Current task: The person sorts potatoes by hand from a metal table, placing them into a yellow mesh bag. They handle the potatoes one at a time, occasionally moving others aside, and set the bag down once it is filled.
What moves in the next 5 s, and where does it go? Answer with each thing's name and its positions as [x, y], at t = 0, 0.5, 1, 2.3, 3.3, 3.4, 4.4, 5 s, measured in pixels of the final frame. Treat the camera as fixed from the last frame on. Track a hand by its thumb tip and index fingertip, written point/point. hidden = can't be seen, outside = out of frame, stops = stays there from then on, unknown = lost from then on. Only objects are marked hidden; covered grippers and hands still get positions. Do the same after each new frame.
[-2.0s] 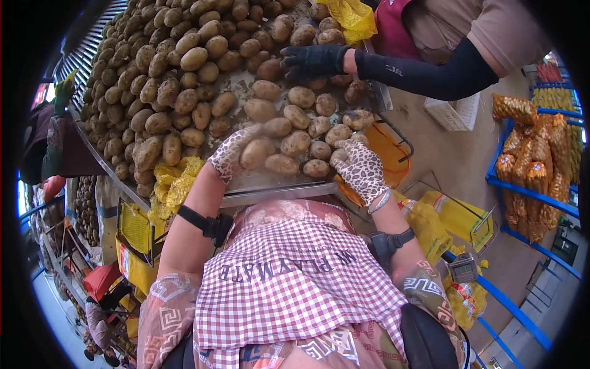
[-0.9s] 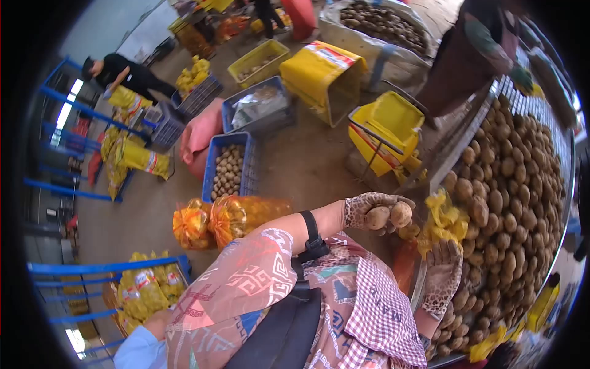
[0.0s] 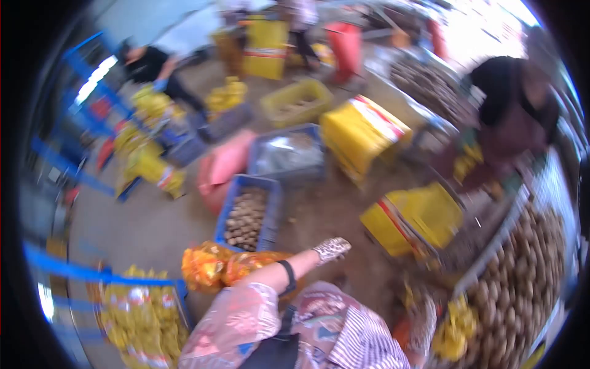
yellow mesh bag: [454, 328] [454, 328] [459, 344] outside [510, 346] [508, 324] [479, 356] [480, 353]
large oblong potato: [487, 311] [487, 311] [487, 311] [456, 344] [490, 329] [486, 331] [497, 319] [490, 318]
left hand: [345, 245]/[346, 246] [451, 341]/[477, 326] [461, 361]/[473, 343] [456, 346]/[466, 342] [506, 320]/[500, 333] [507, 318]/[501, 332] [514, 308]/[509, 316] [502, 309]/[501, 322]
right hand: [428, 304]/[426, 295] [449, 360]/[459, 359] [449, 358]/[458, 353] outside [508, 352]/[520, 352] [505, 339]/[519, 333] [473, 362]/[487, 357] [473, 357]/[488, 356]

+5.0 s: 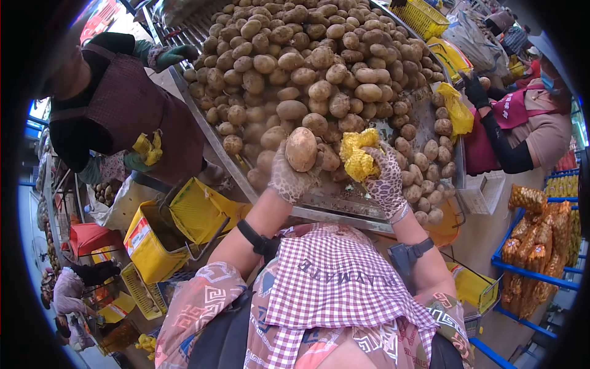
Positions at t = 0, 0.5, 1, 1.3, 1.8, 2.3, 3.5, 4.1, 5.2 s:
yellow mesh bag: [359, 153] [362, 149] [384, 148] [348, 148] [384, 154] [370, 146] [333, 128] [291, 159] [368, 164]
large oblong potato: [301, 149] [319, 152] [305, 146] [321, 159] [341, 171] [308, 148] [286, 147] [271, 132] [194, 213]
left hand: [286, 136]/[308, 132] [302, 140]/[324, 137] [296, 132]/[327, 131] [321, 135]/[346, 139] [343, 171]/[352, 146] [289, 131]/[320, 130] [266, 128]/[287, 121] [241, 132]/[269, 116] [176, 202]/[189, 198]
right hand: [357, 175]/[362, 150] [363, 164]/[372, 143] [382, 156]/[391, 141] [362, 167]/[366, 141] [384, 164]/[387, 143] [371, 151]/[380, 135] [350, 149]/[343, 123] [314, 178]/[298, 162] [377, 165]/[372, 159]

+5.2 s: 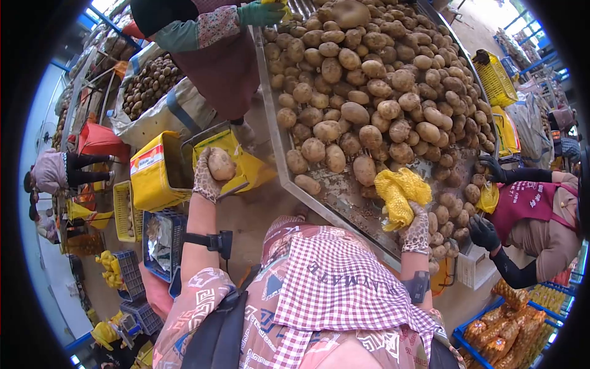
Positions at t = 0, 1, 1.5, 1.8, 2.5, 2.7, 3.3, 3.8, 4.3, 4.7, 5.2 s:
yellow mesh bag: [401, 196] [403, 212] [416, 193] [365, 159] [370, 194] [399, 163] [382, 151] [369, 149] [362, 151] [393, 179] [425, 204]
smooth oval potato: hidden [320, 152] [355, 154] [349, 152] [333, 147] [355, 158] [350, 167] [336, 156] [317, 155] [233, 150] hidden
left hand: [207, 147]/[221, 149] [327, 141]/[332, 121] [356, 159]/[356, 143] [352, 143]/[366, 144] [320, 127]/[347, 133] [337, 135]/[359, 134] [353, 148]/[363, 141] [333, 133]/[354, 139] [307, 135]/[330, 140] [220, 138]/[236, 134] [341, 195]/[349, 174]
right hand: [409, 200]/[405, 192] [410, 219]/[411, 211] [417, 202]/[429, 190] [373, 190]/[375, 162] [377, 204]/[379, 186] [401, 178]/[413, 156] [388, 178]/[397, 152] [371, 169]/[378, 147] [368, 169]/[373, 146] [394, 191]/[406, 172] [428, 210]/[439, 206]

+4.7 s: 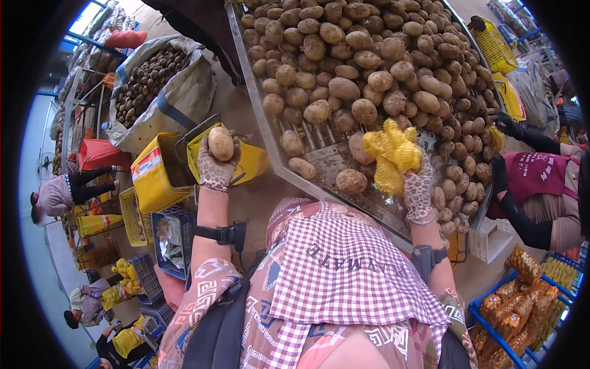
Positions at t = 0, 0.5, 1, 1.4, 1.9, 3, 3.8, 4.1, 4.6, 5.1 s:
yellow mesh bag: [392, 155] [429, 180] [426, 197] [426, 151] [430, 190] [394, 169] [366, 161] [336, 131] [331, 151] [351, 100]
round muddy potato: [350, 181] [350, 180] [337, 157] [341, 150] [374, 184] hidden hidden hidden hidden hidden
large oval potato: [360, 148] [360, 148] [360, 148] [360, 148] [360, 148] [340, 129] [318, 124] [320, 121] [303, 113] [301, 129]
left hand: [206, 134]/[221, 127] [336, 178]/[343, 154] [341, 137]/[361, 149] [344, 128]/[365, 141] [375, 185]/[378, 167] [323, 105]/[357, 114] [305, 96]/[331, 108] [309, 92]/[338, 103] [288, 88]/[319, 95] [287, 98]/[317, 102]
right hand: [393, 168]/[405, 148] [432, 187]/[445, 181] [430, 202]/[441, 198] [431, 174]/[449, 149] [429, 199]/[449, 192] [392, 183]/[405, 164] [372, 173]/[378, 149] [345, 154]/[344, 127] [343, 166]/[339, 140] [356, 128]/[352, 101]

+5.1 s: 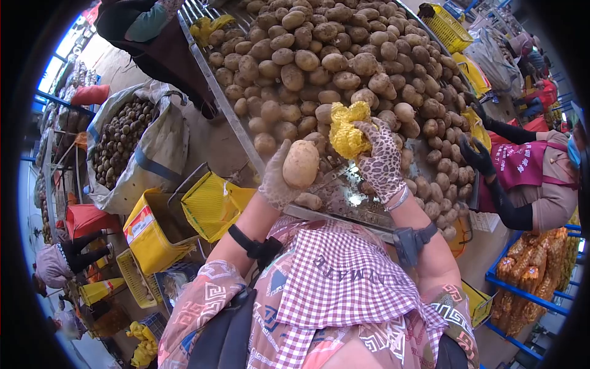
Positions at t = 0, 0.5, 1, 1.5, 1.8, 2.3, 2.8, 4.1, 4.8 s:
yellow mesh bag: [349, 129] [320, 157] [354, 163] [405, 176] [397, 176] [354, 125] [365, 158] [359, 155] [364, 197]
large oval potato: [301, 164] [287, 177] [269, 189] hidden hidden hidden hidden hidden hidden
medium oval potato: hidden hidden [311, 145] [311, 145] [314, 141] [324, 152] [301, 145] [311, 155] [325, 170]
left hand: [285, 138]/[315, 136] [269, 149]/[302, 151] [247, 166]/[273, 162] [214, 177]/[206, 171] [314, 156]/[321, 131] [312, 139]/[330, 129] [282, 131]/[308, 129] [294, 138]/[321, 143] [313, 151]/[335, 154]
right hand: [358, 155]/[352, 130] [338, 179]/[326, 164] [365, 172]/[373, 151] [410, 184]/[423, 173] [403, 188]/[418, 175] [368, 154]/[367, 123] [378, 174]/[378, 149] [367, 173]/[367, 150] [377, 201]/[369, 181]

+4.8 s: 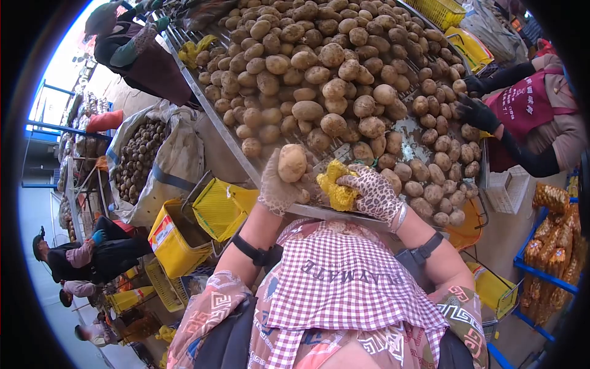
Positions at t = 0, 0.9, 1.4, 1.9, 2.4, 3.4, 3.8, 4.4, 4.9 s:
yellow mesh bag: [337, 184] [311, 183] [338, 178] [360, 169] [380, 183] [427, 204] [405, 140] [415, 158] [366, 165]
medium oval potato: [292, 163] [304, 157] [270, 163] [217, 207] hidden hidden hidden hidden hidden
pale oblong potato: hidden hidden hidden hidden hidden [405, 100] [383, 123] [361, 139] [334, 123]
left hand: [278, 147]/[301, 147] [290, 153]/[315, 145] [257, 156]/[278, 151] [209, 195]/[205, 196] [370, 194]/[371, 163] [408, 115]/[409, 92] [387, 135]/[392, 112] [363, 155]/[365, 126] [326, 112]/[346, 120]
right hand: [354, 188]/[339, 168] [333, 203]/[316, 186] [348, 184]/[346, 163] [373, 175]/[373, 164] [377, 188]/[386, 173] [433, 200]/[439, 196] [400, 150]/[413, 123] [418, 160]/[429, 138] [363, 181]/[369, 151]

